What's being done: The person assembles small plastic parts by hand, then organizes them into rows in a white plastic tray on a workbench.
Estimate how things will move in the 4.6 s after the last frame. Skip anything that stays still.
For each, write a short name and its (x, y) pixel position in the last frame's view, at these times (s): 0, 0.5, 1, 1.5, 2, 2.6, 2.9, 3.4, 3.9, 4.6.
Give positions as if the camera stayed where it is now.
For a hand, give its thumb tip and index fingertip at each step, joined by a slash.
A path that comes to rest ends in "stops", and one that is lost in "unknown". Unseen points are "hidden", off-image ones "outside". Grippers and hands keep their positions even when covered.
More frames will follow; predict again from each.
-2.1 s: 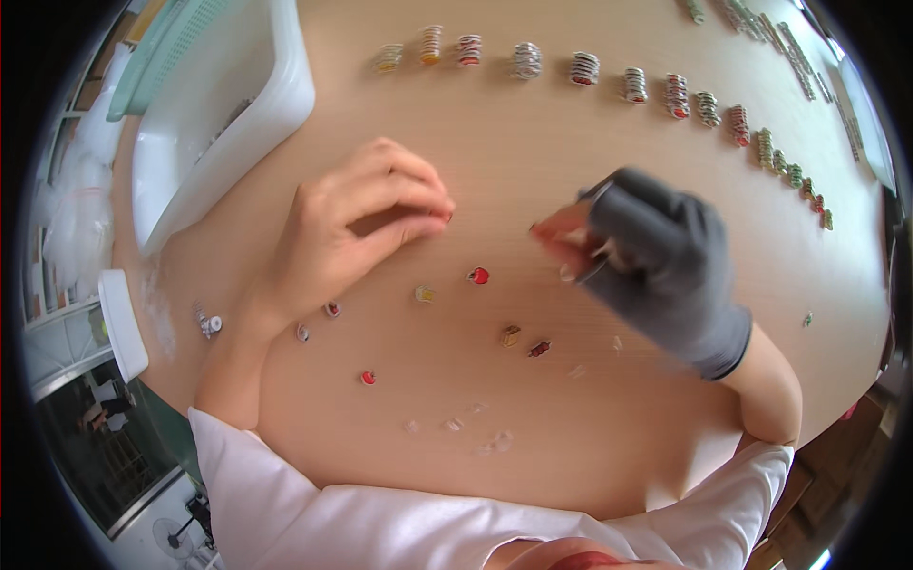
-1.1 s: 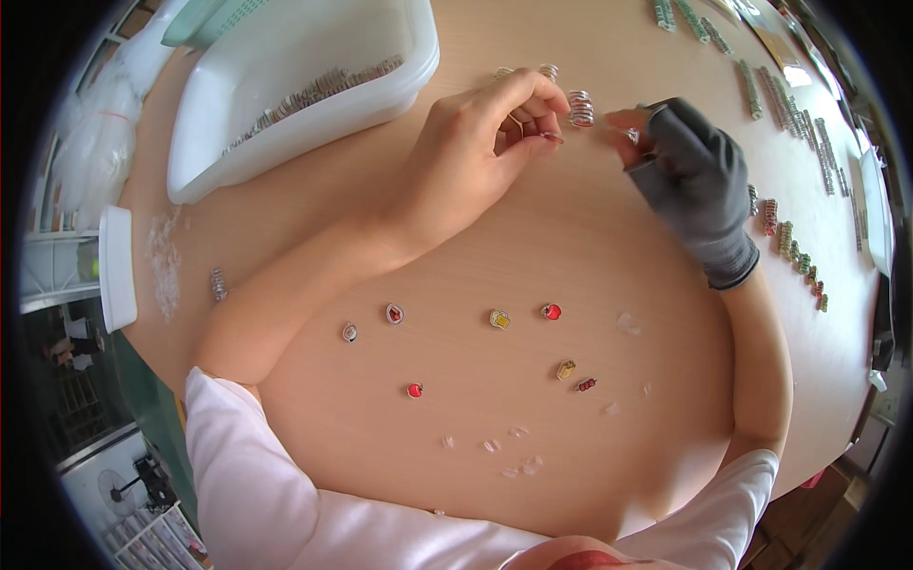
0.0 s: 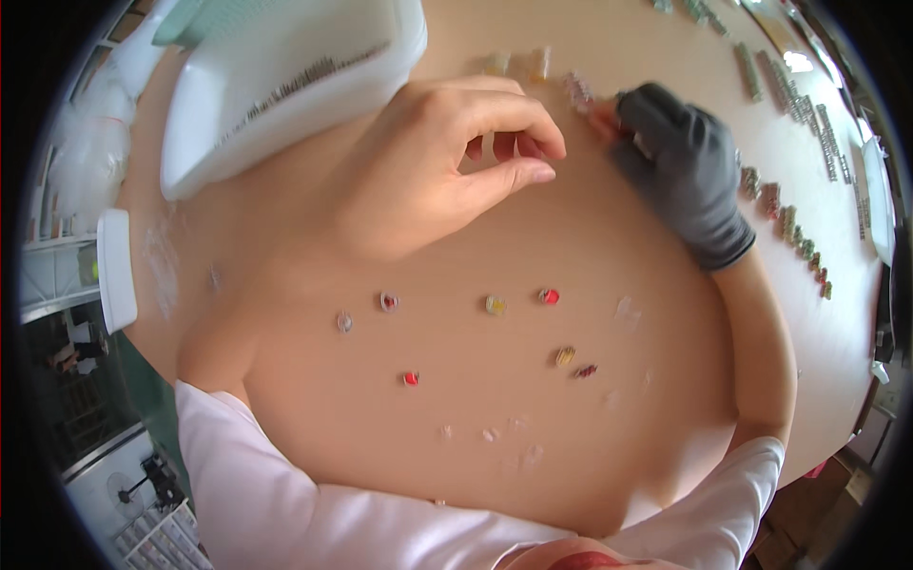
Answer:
yellow-green fruit charm: (494, 305) (492, 313) (472, 253) (475, 256) (477, 253) (479, 228) (581, 203) (806, 248) (787, 228) hidden
left hand: (527, 163)/(539, 138) (477, 315)/(490, 303) (444, 244)/(455, 248) (446, 254)/(435, 295) (445, 239)/(470, 238) (456, 234)/(449, 220) (447, 190)/(439, 189) (418, 147)/(417, 150) (440, 145)/(438, 148) (540, 269)/(569, 245)
right hand: (611, 129)/(625, 124) (591, 124)/(607, 113) (545, 288)/(533, 261) (498, 271)/(504, 249) (499, 268)/(514, 245) (517, 236)/(517, 215) (594, 211)/(603, 194) (806, 259)/(808, 250) (791, 245)/(793, 237) (670, 286)/(679, 268)

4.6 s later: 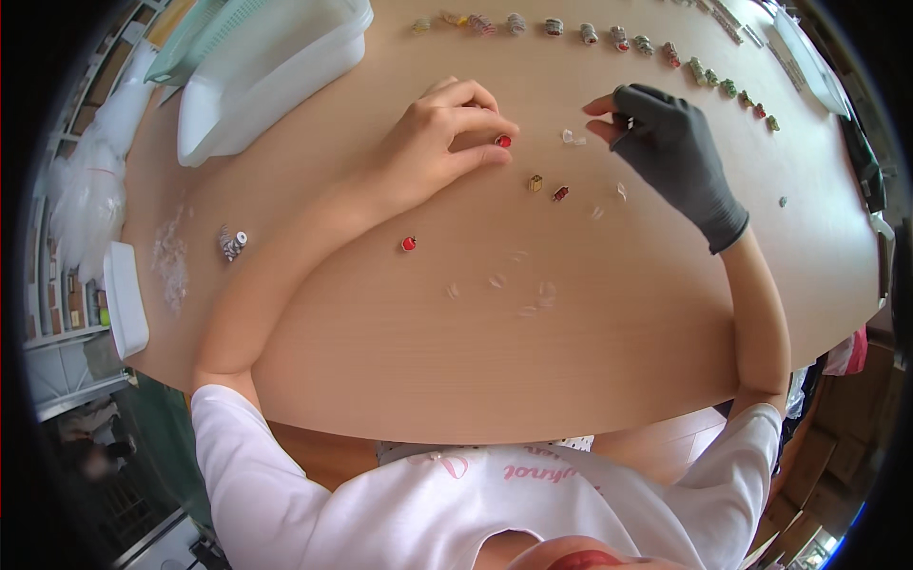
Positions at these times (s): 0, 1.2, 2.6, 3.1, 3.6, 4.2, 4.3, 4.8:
red apple charm: (504, 141) (543, 202) (563, 194) (757, 118) hidden hidden hidden hidden
amber oval charm: (535, 182) (535, 182) (535, 182) (535, 182) (535, 182) (532, 186) (521, 174) (517, 156)
dark red oval charm: (561, 192) (561, 192) (561, 192) (561, 192) (561, 192) (571, 199) (587, 175) (552, 83)
left hand: (500, 153)/(515, 127) (516, 203)/(508, 199) (528, 221)/(526, 192) (507, 184)/(512, 158) (502, 186)/(510, 163) (528, 196)/(525, 184) (516, 185)/(516, 173) (493, 136)/(500, 127)
right hand: (606, 129)/(607, 116) (543, 211)/(530, 205) (591, 185)/(578, 178) (764, 121)/(763, 118) (750, 111)/(742, 104) (595, 201)/(591, 194) (606, 167)/(602, 162) (590, 107)/(570, 87)

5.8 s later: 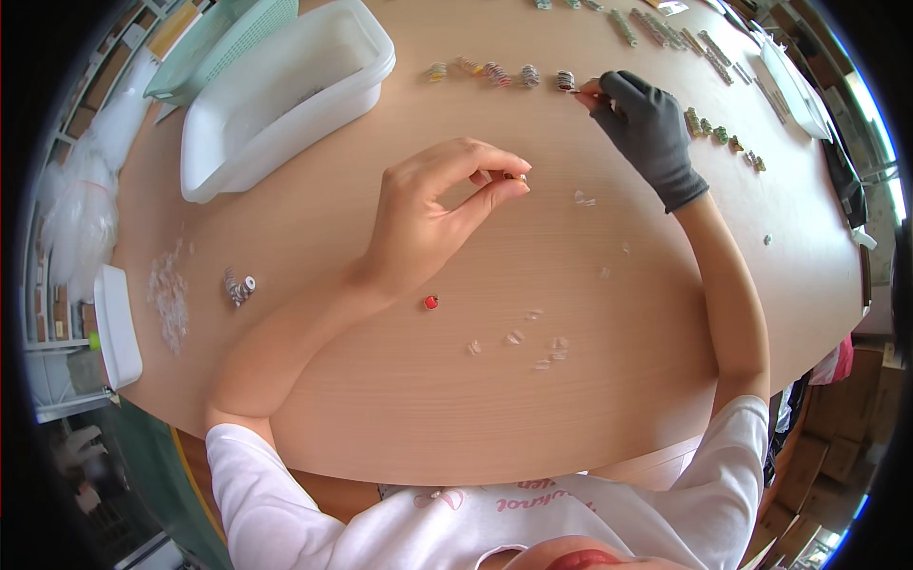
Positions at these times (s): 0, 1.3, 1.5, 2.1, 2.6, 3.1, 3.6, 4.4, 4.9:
amber oval charm: (521, 177) (548, 154) (528, 144) (445, 72) hidden hidden hidden hidden hidden
silver charm with dark red center: (393, 237) (393, 237) (393, 237) (393, 237) (417, 230) (602, 110) (595, 144) (490, 262) (490, 278)
left hand: (515, 191)/(519, 174) (502, 168)/(506, 159) (457, 115)/(467, 103) (379, 224)/(388, 201) (415, 243)/(401, 233) (417, 251)/(423, 225) (363, 302)/(361, 264) (476, 266)/(493, 240) (468, 278)/(483, 258)
right hand: (583, 102)/(599, 101) (572, 168)/(569, 159) (550, 148)/(550, 138) (453, 81)/(457, 68) (443, 235)/(445, 220) (615, 111)/(616, 104) (616, 161)/(604, 147) (504, 277)/(518, 250) (511, 295)/(506, 277)

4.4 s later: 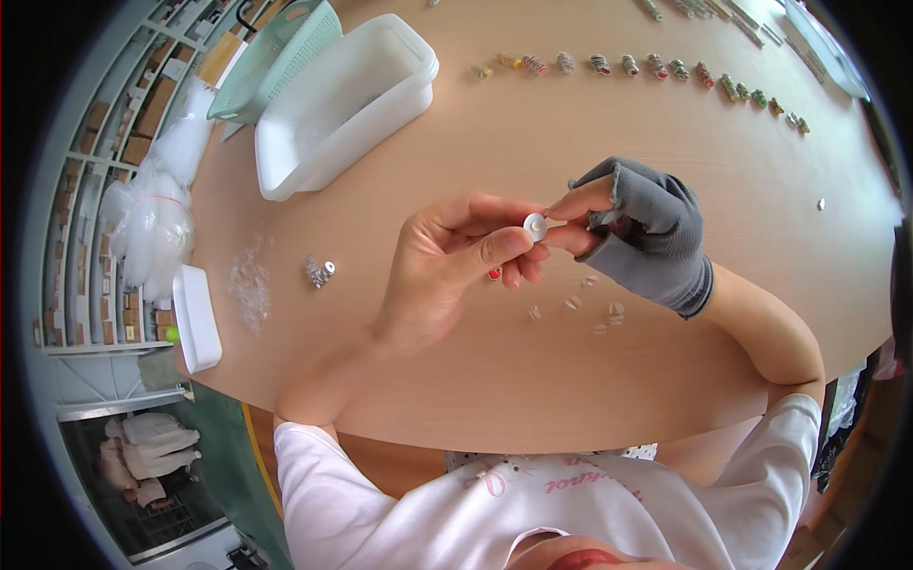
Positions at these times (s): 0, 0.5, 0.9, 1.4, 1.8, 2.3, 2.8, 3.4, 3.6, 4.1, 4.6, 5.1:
silver charm with dark red center: (535, 227) (535, 240) (620, 81) (643, 66) hidden hidden hidden hidden hidden hidden hidden hidden
silver-gray charm: (431, 248) (431, 248) (431, 248) (431, 248) (433, 248) (415, 270) (437, 280) (609, 184) (607, 153) (538, 150) (510, 119) (561, 117)
round red fruit charm: (494, 274) (494, 274) (494, 274) (494, 274) (494, 270) (497, 287) (534, 258) (697, 87) (692, 91) (576, 91) (796, 149) (812, 156)
left hand: (524, 232)/(541, 210) (517, 242)/(533, 227) (484, 241)/(498, 208) (440, 265)/(444, 232) (428, 254)/(431, 249) (411, 266)/(418, 283) (420, 287)/(430, 289) (583, 190)/(588, 180) (585, 160)/(586, 151) (528, 160)/(527, 153) (495, 123)/(495, 119) (545, 120)/(543, 114)
right hand: (556, 246)/(563, 218) (561, 260)/(551, 240) (650, 87)/(636, 72) (664, 69)/(656, 55) (523, 262)/(519, 248) (543, 284)/(525, 279) (576, 269)/(559, 258) (708, 97)/(703, 85) (702, 97)/(700, 87) (593, 90)/(586, 83) (801, 153)/(800, 149) (815, 161)/(812, 160)

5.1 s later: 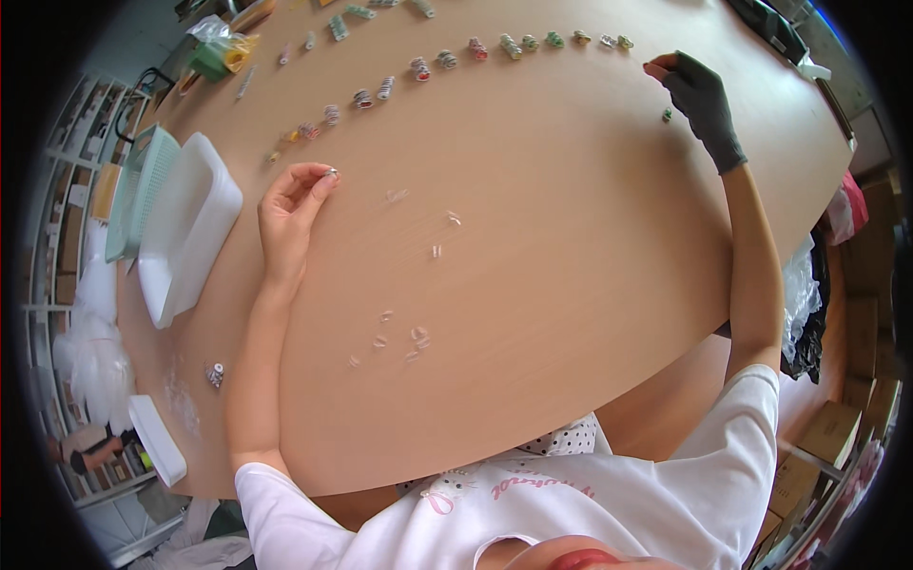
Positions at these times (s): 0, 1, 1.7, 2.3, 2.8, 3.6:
silver-gray charm: (332, 172) (352, 173) (335, 181) (363, 169) (381, 166) (384, 164)
round red fruit charm: (646, 67) (631, 78) (691, 72) (664, 81) stops
left hand: (328, 178)/(327, 172) (346, 182)/(345, 177) (330, 187)/(328, 178) (352, 170)/(348, 169) (377, 169)/(373, 170) (383, 167)/(376, 170)
right hand: (651, 70)/(649, 71) (637, 79)/(637, 79) (690, 73)/(684, 69) (659, 75)/(655, 72) (614, 39)/(611, 33) (592, 58)/(607, 49)

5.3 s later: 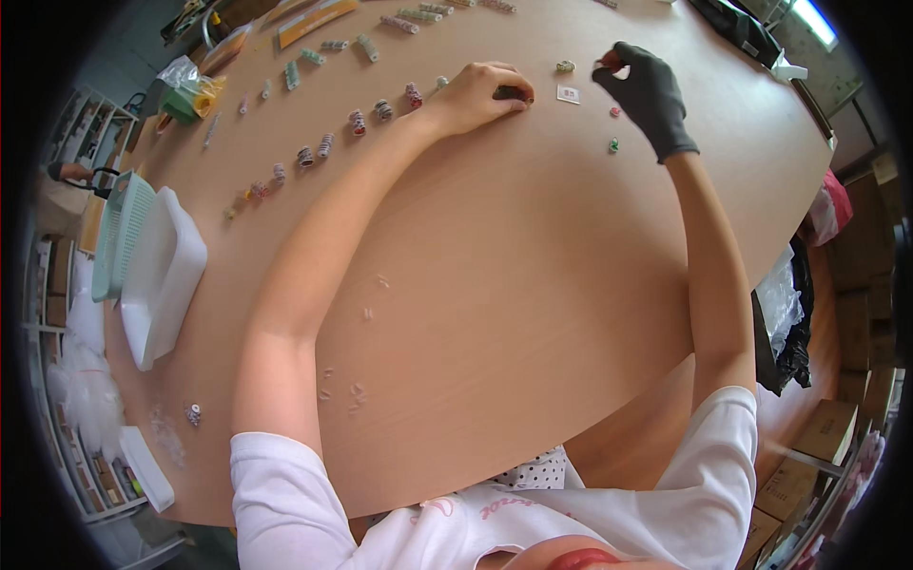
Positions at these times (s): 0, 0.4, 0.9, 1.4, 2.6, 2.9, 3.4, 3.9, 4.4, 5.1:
silver-gray charm: hidden hidden hidden hidden (343, 225) (343, 225) (343, 225) (367, 204) (503, 133) (289, 174)
round red fruit charm: (615, 111) (615, 111) (615, 111) (615, 111) (616, 107) (640, 88) hidden hidden hidden hidden
short stack of red charms: (598, 66) (609, 70) (621, 75) stops
short stack of dark gold charms: hidden (521, 100) (536, 118) (548, 126) (548, 126) (548, 126) (548, 126) (548, 126) (600, 89) (554, 115)
short stack of green charms: (508, 93) (504, 92) (501, 79) stops
left hand: (523, 107)/(530, 98) (494, 95)/(515, 78) (501, 83)/(516, 80) (497, 72)/(520, 61) (319, 222)/(337, 201) (267, 300)/(276, 280) (295, 277)/(299, 257) (372, 200)/(369, 196) (497, 132)/(486, 132) (286, 176)/(285, 174)
right hand: (596, 71)/(607, 63) (569, 72)/(589, 59) (537, 119)/(545, 110) (587, 65)/(595, 66) (626, 113)/(621, 105) (646, 91)/(641, 85) (626, 79)/(624, 67) (583, 118)/(579, 95) (592, 101)/(593, 100) (549, 123)/(562, 107)

